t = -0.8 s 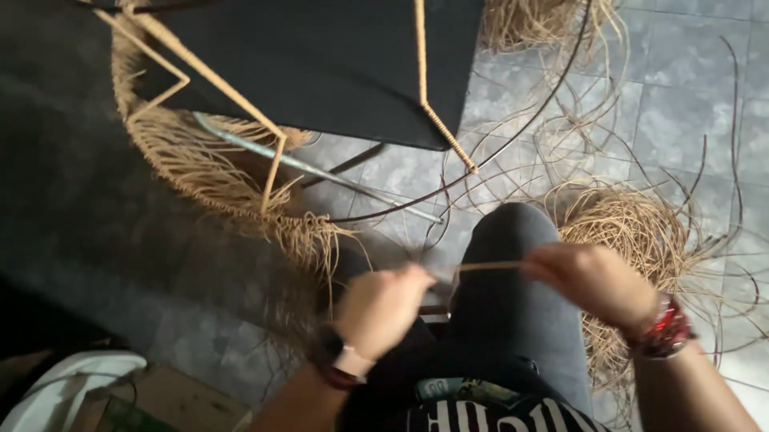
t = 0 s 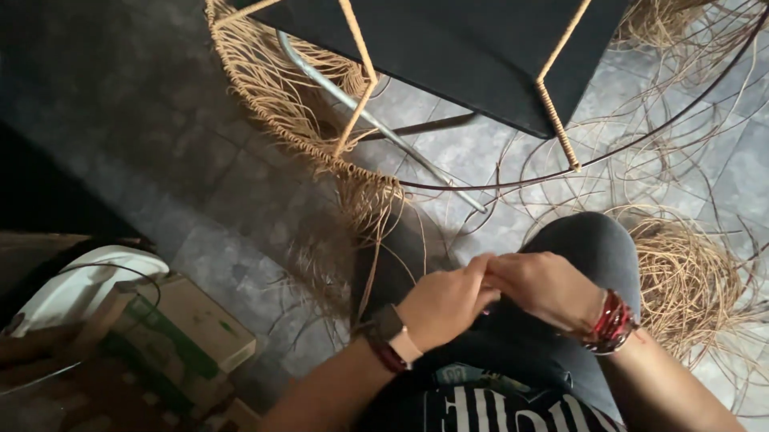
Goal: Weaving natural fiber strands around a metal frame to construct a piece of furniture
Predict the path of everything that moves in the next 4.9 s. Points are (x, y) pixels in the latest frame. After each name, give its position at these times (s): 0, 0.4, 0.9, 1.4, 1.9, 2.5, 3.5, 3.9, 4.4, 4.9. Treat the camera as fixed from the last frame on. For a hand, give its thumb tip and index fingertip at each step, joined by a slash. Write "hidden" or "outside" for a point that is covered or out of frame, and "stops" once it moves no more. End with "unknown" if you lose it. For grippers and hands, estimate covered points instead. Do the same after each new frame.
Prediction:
tan fiber strand: (490, 276) (474, 267) (460, 246) (465, 183) (495, 229) (492, 218) (489, 227) (488, 234) (481, 232) (478, 240)
left hand: (492, 297)/(486, 260) (447, 273)/(437, 279) (438, 234)/(433, 192) (463, 225)/(460, 176) (493, 220)/(491, 221) (484, 237)/(490, 222) (508, 243)/(500, 251) (500, 279)/(500, 293) (507, 245)/(504, 263) (498, 268)/(492, 290)
right hand: (483, 284)/(493, 286) (512, 280)/(512, 279) (498, 235)/(492, 233) (479, 187)/(488, 193) (490, 243)/(487, 232) (496, 219)/(486, 228) (491, 218)/(491, 223) (492, 228)/(488, 227) (486, 220)/(483, 217) (486, 226)/(481, 222)

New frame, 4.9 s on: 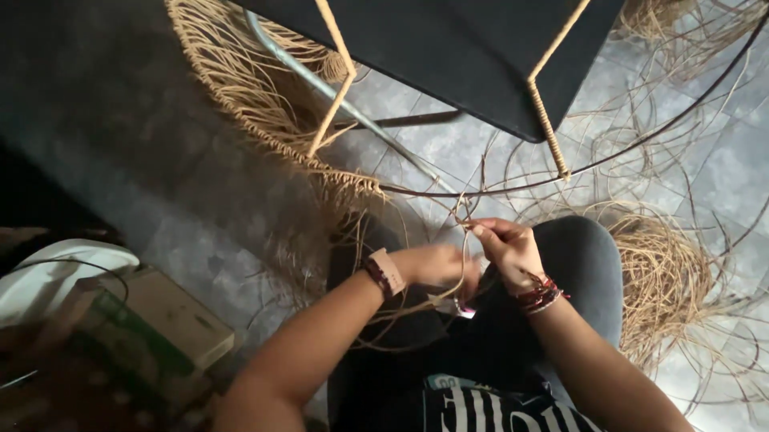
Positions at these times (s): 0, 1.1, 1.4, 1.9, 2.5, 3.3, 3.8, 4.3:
tan fiber strand: (464, 242) (454, 234) (460, 224) (449, 236) (438, 226) (446, 208) (442, 210) (435, 220)
left hand: (484, 273)/(477, 294) (435, 263)/(424, 267) (449, 245)/(445, 249) (411, 267)/(404, 275) (437, 275)/(417, 225) (433, 153)/(428, 165) (424, 159)/(424, 164) (431, 253)/(439, 260)
right hand: (473, 229)/(468, 224) (473, 221)/(462, 222) (475, 222)/(466, 222) (469, 230)/(460, 229) (450, 238)/(442, 236) (464, 245)/(456, 244) (453, 254)/(440, 262) (456, 209)/(458, 190)

